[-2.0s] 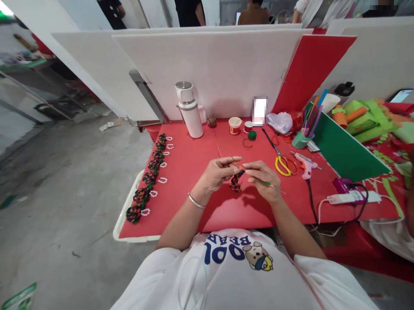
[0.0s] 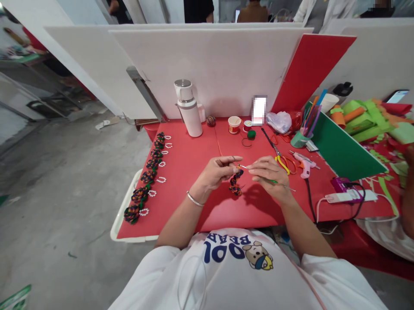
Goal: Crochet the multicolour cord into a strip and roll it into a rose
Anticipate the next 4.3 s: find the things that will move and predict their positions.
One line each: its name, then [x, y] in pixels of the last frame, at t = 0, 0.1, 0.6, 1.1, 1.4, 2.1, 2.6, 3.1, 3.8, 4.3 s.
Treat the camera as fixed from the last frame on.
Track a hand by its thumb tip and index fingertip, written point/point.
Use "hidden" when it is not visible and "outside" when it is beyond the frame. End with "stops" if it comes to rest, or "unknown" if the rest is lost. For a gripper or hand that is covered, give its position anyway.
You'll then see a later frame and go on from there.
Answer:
green-handled crochet hook: [267, 179] [268, 179] [271, 172] [265, 179] [269, 166] [258, 178] [265, 171] [255, 183] [269, 180] [274, 181]
left hand: [241, 170]/[242, 160] [240, 170]/[242, 160] [245, 174]/[247, 162] [247, 172]/[246, 158] [243, 174]/[245, 165] [242, 169]/[243, 161] [243, 170]/[245, 160] [248, 165]/[244, 157] [244, 170]/[243, 160] [242, 172]/[243, 161]
right hand: [251, 178]/[248, 173] [251, 179]/[248, 174] [261, 174]/[255, 172] [251, 173]/[247, 167] [257, 173]/[251, 172] [243, 178]/[240, 175] [257, 168]/[251, 168] [246, 175]/[243, 168] [252, 181]/[248, 174] [255, 182]/[250, 177]

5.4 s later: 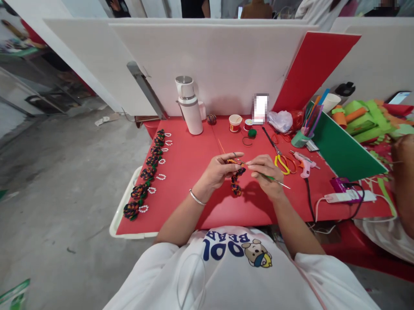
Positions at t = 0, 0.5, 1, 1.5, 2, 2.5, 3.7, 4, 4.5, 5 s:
green-handled crochet hook: [267, 177] [273, 171] [266, 174] [267, 169] [264, 170] [262, 177] [264, 173] [252, 181] [269, 176] [273, 172]
right hand: [250, 174]/[247, 168] [259, 173]/[254, 170] [255, 168]/[249, 165] [258, 169]/[250, 167] [249, 172]/[244, 170] [245, 176]/[241, 173] [253, 167]/[247, 168] [242, 173]/[240, 166] [251, 178]/[247, 173] [258, 175]/[254, 173]

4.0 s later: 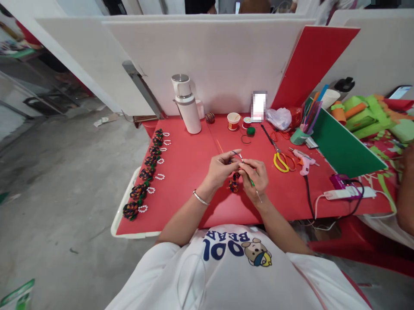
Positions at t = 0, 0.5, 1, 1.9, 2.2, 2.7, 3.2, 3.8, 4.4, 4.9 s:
green-handled crochet hook: [250, 179] [267, 174] [271, 170] [259, 171] [256, 175] [260, 168] [262, 165] [268, 163] [259, 172] [263, 165]
left hand: [244, 163]/[242, 151] [238, 167]/[240, 157] [236, 168]/[241, 157] [245, 161]/[245, 154] [245, 161]/[243, 146] [239, 160]/[238, 143] [240, 163]/[239, 143] [238, 169]/[242, 150] [246, 165]/[241, 146] [242, 167]/[242, 149]
right hand: [241, 172]/[238, 165] [250, 176]/[245, 171] [256, 173]/[252, 171] [248, 166]/[244, 163] [246, 169]/[243, 163] [248, 166]/[245, 162] [250, 166]/[245, 163] [257, 166]/[252, 166] [249, 169]/[244, 165] [255, 164]/[248, 162]

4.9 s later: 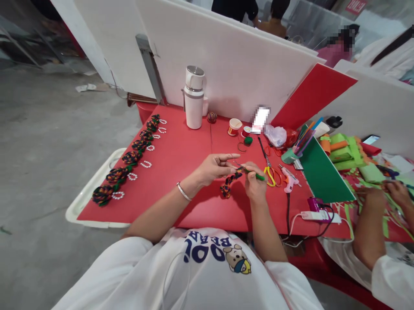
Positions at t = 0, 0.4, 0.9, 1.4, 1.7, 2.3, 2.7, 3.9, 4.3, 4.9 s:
green-handled crochet hook: [257, 176] [260, 171] [261, 171] [260, 173] [258, 178] [246, 192] [263, 175] [257, 187] [261, 188] [258, 183]
left hand: [238, 173]/[239, 156] [234, 173]/[239, 160] [237, 172]/[239, 156] [234, 172]/[238, 158] [230, 169]/[235, 157] [238, 170]/[240, 161] [234, 175]/[239, 167] [232, 171]/[236, 165] [228, 172]/[235, 166] [237, 174]/[240, 165]
right hand: [249, 173]/[243, 170] [249, 174]/[244, 173] [253, 169]/[247, 169] [250, 170]/[244, 172] [243, 175]/[239, 175] [234, 180]/[233, 176] [252, 173]/[245, 175] [242, 183]/[240, 175] [243, 186]/[240, 180] [245, 178]/[241, 176]

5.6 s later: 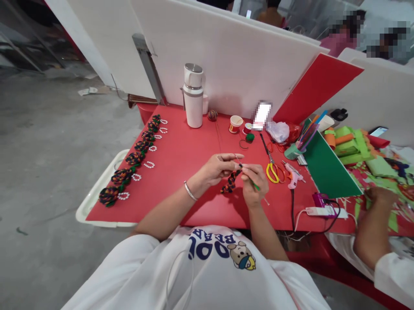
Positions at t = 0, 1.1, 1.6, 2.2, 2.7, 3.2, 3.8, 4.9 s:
green-handled crochet hook: [254, 185] [252, 185] [264, 176] [254, 178] [250, 186] [263, 170] [251, 187] [264, 189]
multicolour crocheted strip: [231, 182] [225, 185] [231, 183] [227, 183] [235, 183] [229, 181] [222, 183] [225, 184]
left hand: [241, 168]/[243, 158] [242, 168]/[241, 156] [239, 174]/[240, 168] [232, 164]/[234, 161] [236, 170]/[239, 162] [238, 171]/[240, 166] [246, 168]/[242, 159] [237, 171]/[238, 165]
right hand: [242, 175]/[240, 170] [239, 175]/[236, 171] [251, 176]/[245, 174] [241, 175]/[237, 174] [237, 177]/[235, 174] [258, 168]/[246, 170] [241, 177]/[240, 170] [246, 185]/[244, 179]

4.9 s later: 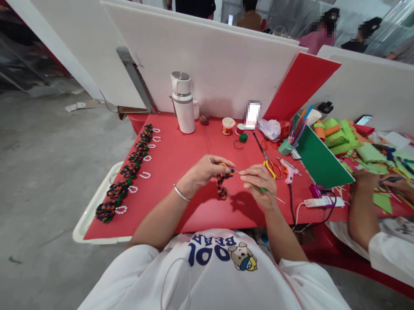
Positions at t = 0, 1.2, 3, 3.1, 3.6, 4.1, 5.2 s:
green-handled crochet hook: [260, 187] [250, 186] [227, 152] [228, 156] [222, 159] [222, 158] [225, 158]
left hand: [232, 172]/[233, 166] [239, 168]/[239, 158] [221, 162]/[218, 164] [222, 163]/[218, 165] [218, 164]/[214, 168] stops
right hand: [242, 185]/[239, 179] [238, 175]/[236, 169] [220, 163]/[220, 165] [220, 164]/[220, 166] [220, 166]/[218, 168] [220, 168]/[219, 169] [220, 170]/[219, 171]

